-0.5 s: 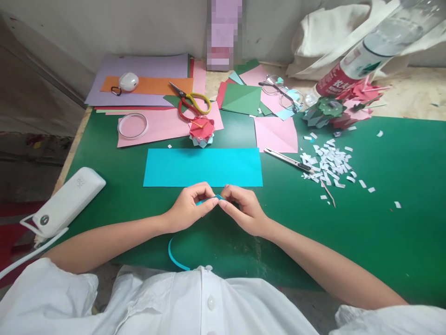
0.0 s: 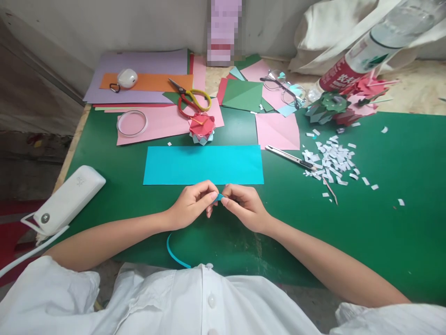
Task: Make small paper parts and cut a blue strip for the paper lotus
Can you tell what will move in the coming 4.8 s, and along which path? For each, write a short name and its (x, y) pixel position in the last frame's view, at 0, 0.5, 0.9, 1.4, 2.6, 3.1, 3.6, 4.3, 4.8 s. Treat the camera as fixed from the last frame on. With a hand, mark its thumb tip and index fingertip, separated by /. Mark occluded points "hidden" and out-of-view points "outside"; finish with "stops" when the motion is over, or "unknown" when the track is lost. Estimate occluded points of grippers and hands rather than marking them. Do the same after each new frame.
thin blue paper strip: (169, 238) (168, 238) (167, 240) (168, 239) (178, 237) (177, 234) (184, 229) (215, 214) (252, 184)
left hand: (219, 192)/(216, 201) (219, 194)/(213, 201) (223, 197)/(215, 200) (223, 192)/(215, 195) (220, 199)/(224, 196) (220, 200)/(219, 203) (217, 196)/(215, 203) (217, 201)/(213, 206) (212, 187)/(207, 194)
right hand: (221, 196)/(227, 206) (219, 197)/(224, 206) (221, 195)/(223, 204) (220, 192)/(223, 203) (223, 197)/(222, 202) (219, 197)/(226, 197) (219, 200)/(223, 202) (225, 203)/(230, 208) (269, 158)/(274, 158)

